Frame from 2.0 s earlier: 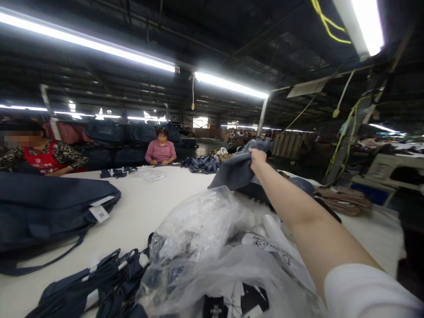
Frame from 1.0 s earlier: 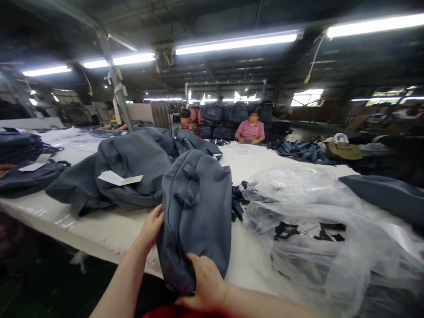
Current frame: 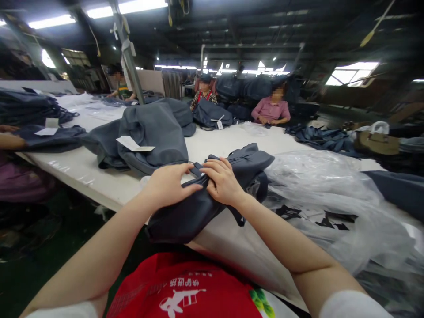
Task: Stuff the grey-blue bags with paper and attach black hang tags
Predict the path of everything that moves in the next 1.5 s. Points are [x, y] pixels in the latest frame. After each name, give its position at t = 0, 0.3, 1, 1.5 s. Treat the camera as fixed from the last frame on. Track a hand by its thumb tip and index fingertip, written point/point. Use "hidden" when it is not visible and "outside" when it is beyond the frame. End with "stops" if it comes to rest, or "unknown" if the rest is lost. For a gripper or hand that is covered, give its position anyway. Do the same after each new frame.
grey-blue zippered bag: [205, 196] [215, 197] [209, 207] [208, 204]
left hand: [198, 184]/[192, 169] [203, 197]/[192, 201] [200, 196]/[191, 202] [202, 207]/[191, 203]
right hand: [208, 183]/[197, 173] [237, 159]/[233, 153] [245, 175]/[247, 172] [250, 189]/[251, 187]

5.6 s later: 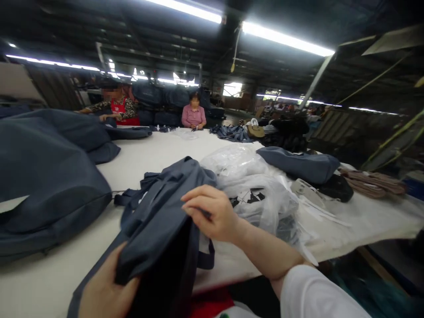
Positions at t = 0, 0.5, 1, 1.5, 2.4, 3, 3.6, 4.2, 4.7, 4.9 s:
grey-blue zippered bag: [159, 234] [160, 237] [156, 248] [146, 224] [150, 230] [155, 228] stops
folded shoulder strap with white band: [128, 198] [112, 199] [86, 179] outside outside outside outside outside outside outside
right hand: [186, 213]/[180, 213] [113, 205]/[117, 201] [87, 184]/[101, 186] outside [114, 317]/[94, 315] outside outside outside outside outside

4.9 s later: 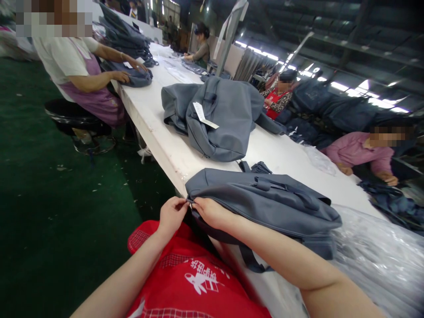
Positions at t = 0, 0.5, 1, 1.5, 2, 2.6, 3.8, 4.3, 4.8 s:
grey-blue zippered bag: [262, 208] [262, 208] [263, 204] [259, 205] [249, 201] [254, 203] [251, 196] [288, 193] [263, 185]
folded shoulder strap with white band: [192, 207] [198, 206] [218, 217] [238, 233] hidden hidden hidden hidden hidden
left hand: [189, 203]/[188, 205] [189, 203]/[188, 199] [241, 180]/[238, 176] [241, 175]/[236, 170] [297, 235]/[292, 227] [315, 228]/[307, 225] unknown
right hand: [193, 204]/[194, 211] [199, 212]/[201, 207] [223, 213]/[222, 214] [266, 227]/[267, 221] [313, 224]/[312, 211] [317, 232]/[320, 226] [329, 195]/[330, 193] [367, 237]/[364, 231] [377, 310]/[363, 296]

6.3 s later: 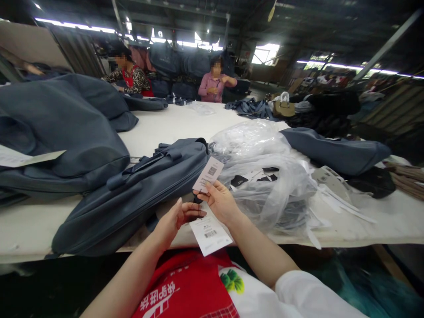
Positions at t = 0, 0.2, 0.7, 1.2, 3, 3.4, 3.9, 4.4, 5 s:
grey-blue zippered bag: [136, 196] [136, 196] [136, 196] [136, 196] [136, 196] [136, 196] [136, 196] [128, 196] [118, 192]
black and white hang tag set: [209, 210] [208, 211] [200, 217] [197, 221] [193, 222] [187, 241] [119, 308] outside [91, 259]
left hand: [188, 202]/[201, 209] [203, 221]/[204, 215] [200, 214]/[197, 211] [193, 212]/[190, 206] [188, 208]/[170, 183] [187, 227]/[182, 190] [114, 272]/[126, 260] [89, 291]/[102, 278] [70, 224]/[83, 213]
right hand: [206, 183]/[202, 181] [206, 185]/[202, 182] [212, 182]/[209, 180] [211, 183]/[209, 182] [190, 220]/[200, 239] [188, 213]/[191, 214] [163, 211]/[164, 220] [132, 222]/[138, 224] [112, 160]/[110, 154]

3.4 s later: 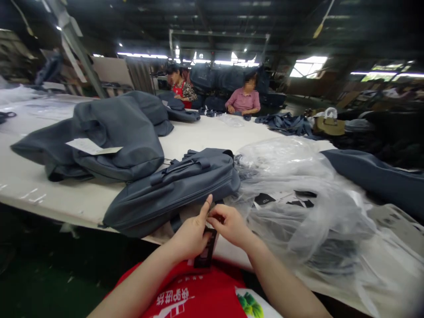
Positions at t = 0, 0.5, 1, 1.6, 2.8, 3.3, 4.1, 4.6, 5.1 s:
grey-blue zippered bag: [174, 192] [174, 192] [165, 191] [159, 187] [172, 193] [173, 192] [171, 191] [168, 193] [166, 193]
black and white hang tag set: [206, 247] [141, 289] [121, 296] [131, 237] [150, 190] [148, 191] [143, 193] [151, 195] [151, 194]
left hand: [206, 233]/[207, 197] [142, 255]/[152, 249] [123, 264]/[132, 257] [124, 204]/[131, 198] [149, 160]/[157, 169] [149, 163]/[156, 169] [144, 164]/[152, 171] stops
right hand: [210, 220]/[212, 222] [187, 212]/[186, 222] [162, 215]/[166, 219] [159, 160]/[157, 155] [171, 167]/[169, 165] [165, 171]/[149, 171] [162, 165]/[159, 167] [154, 170]/[154, 177] [156, 162]/[158, 168]

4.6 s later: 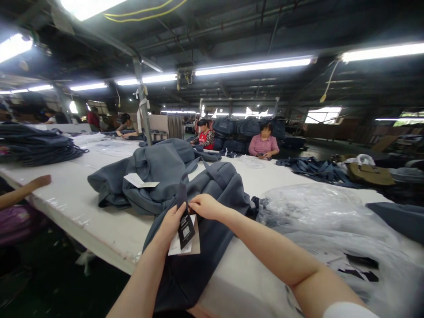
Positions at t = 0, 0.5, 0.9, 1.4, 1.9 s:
black and white hang tag set: [185, 231] [187, 231] [186, 229] [192, 222] [201, 235]
right hand: [190, 207]/[189, 213] [194, 200]/[194, 206] [218, 185]/[209, 184] [190, 276]/[179, 242] [205, 224]/[198, 223]

